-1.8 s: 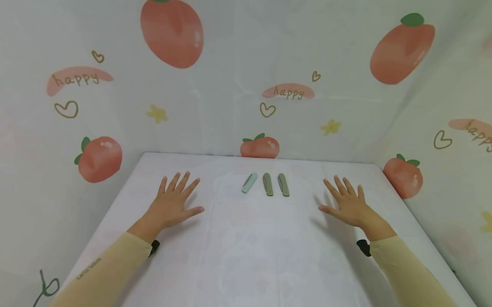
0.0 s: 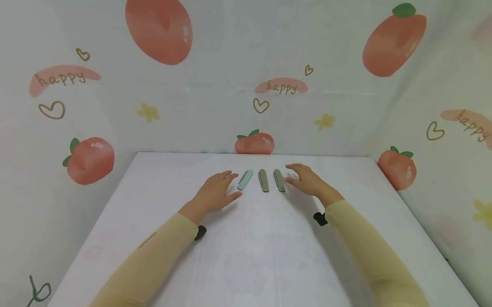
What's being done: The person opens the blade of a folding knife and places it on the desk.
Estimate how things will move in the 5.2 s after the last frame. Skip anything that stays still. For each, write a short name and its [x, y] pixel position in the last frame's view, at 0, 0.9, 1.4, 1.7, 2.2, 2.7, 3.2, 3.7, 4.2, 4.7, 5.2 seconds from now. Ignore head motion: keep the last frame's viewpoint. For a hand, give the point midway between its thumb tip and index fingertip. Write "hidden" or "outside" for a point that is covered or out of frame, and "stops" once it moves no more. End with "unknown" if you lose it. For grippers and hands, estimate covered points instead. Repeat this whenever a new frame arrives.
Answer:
olive green folding knife: [279, 181] [280, 181] [281, 186] [281, 190] [279, 189] [274, 193] [270, 198] [268, 207] [268, 210] [266, 209] [263, 207]
left hand: [237, 185] [254, 184] [260, 185] [265, 186] [270, 189] [270, 189] [267, 196] [264, 204] [263, 206] [259, 205] [257, 202]
right hand: [284, 173] [273, 173] [276, 178] [278, 178] [277, 175] [273, 179] [270, 183] [266, 190] stops

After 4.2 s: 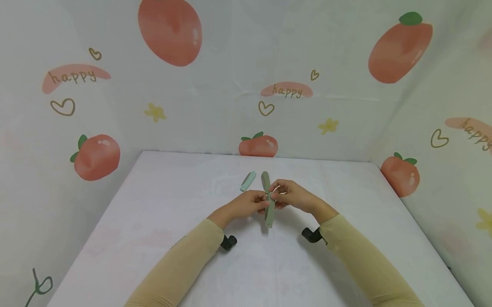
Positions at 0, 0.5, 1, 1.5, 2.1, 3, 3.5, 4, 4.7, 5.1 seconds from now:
olive green folding knife: [271, 211] [269, 210] [266, 209] [268, 204] [266, 198] [267, 202] [269, 206] [270, 207] [271, 197] [269, 187]
left hand: [266, 207] [262, 206] [260, 203] [255, 198] [247, 189] [246, 193] [245, 197] [245, 198] [244, 191] [240, 183]
right hand: [268, 196] [269, 195] [270, 194] [275, 191] [277, 189] [277, 191] [277, 195] [278, 195] [283, 187] [283, 180]

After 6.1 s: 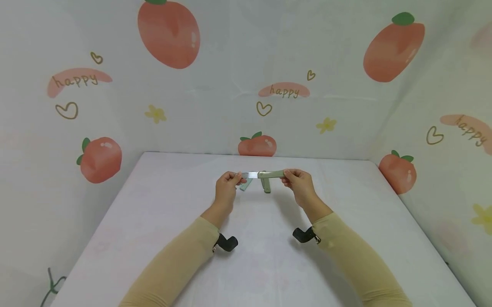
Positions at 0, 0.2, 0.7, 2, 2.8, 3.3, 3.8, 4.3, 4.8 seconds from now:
olive green folding knife: [264, 175] [265, 176] [267, 181] [267, 196] [271, 195] [285, 200] [295, 206] [300, 211] [299, 212]
left hand: [238, 176] [238, 178] [240, 184] [239, 199] [241, 196] [242, 191] [244, 184] [251, 182] [259, 183]
right hand: [282, 171] [282, 173] [285, 179] [286, 197] [292, 197] [305, 203] [315, 208] [321, 213] [322, 215]

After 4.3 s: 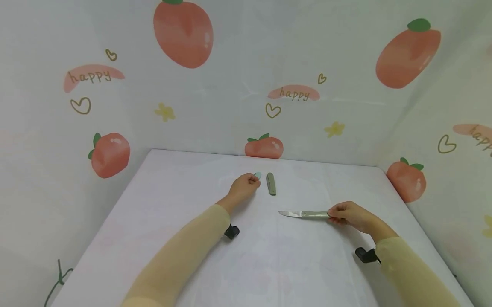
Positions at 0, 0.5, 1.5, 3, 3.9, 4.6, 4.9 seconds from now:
olive green folding knife: [271, 183] [271, 183] [273, 186] [266, 194] [262, 199] [260, 210] [259, 212]
left hand: [257, 183] [265, 185] [267, 192] [259, 202] stops
right hand: [327, 217] [328, 220] [328, 206] [277, 186] [266, 191] [260, 194] [258, 198]

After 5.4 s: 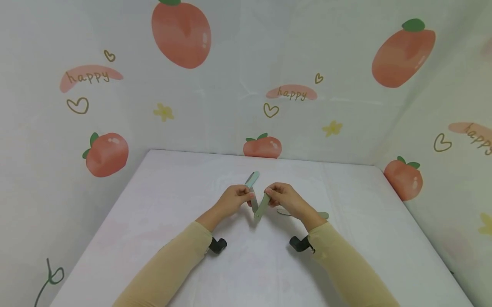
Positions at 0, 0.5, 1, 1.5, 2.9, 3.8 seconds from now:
olive green folding knife: [261, 207] [263, 204] [264, 202] [263, 208] [263, 196] [263, 181]
left hand: [250, 198] [244, 194] [241, 194] [241, 199] [237, 190] [236, 183]
right hand: [264, 193] [272, 192] [275, 192] [273, 198] [276, 189] [279, 180]

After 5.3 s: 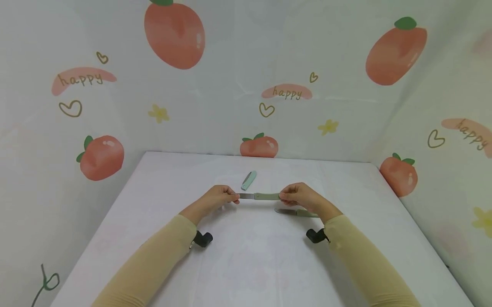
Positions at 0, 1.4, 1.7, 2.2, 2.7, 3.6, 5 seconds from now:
left hand: [235, 199] [235, 193] [237, 190] [242, 180] [243, 179] [240, 187] [238, 195]
right hand: [278, 198] [286, 199] [286, 200] [287, 202] [288, 201] [285, 195] [261, 181]

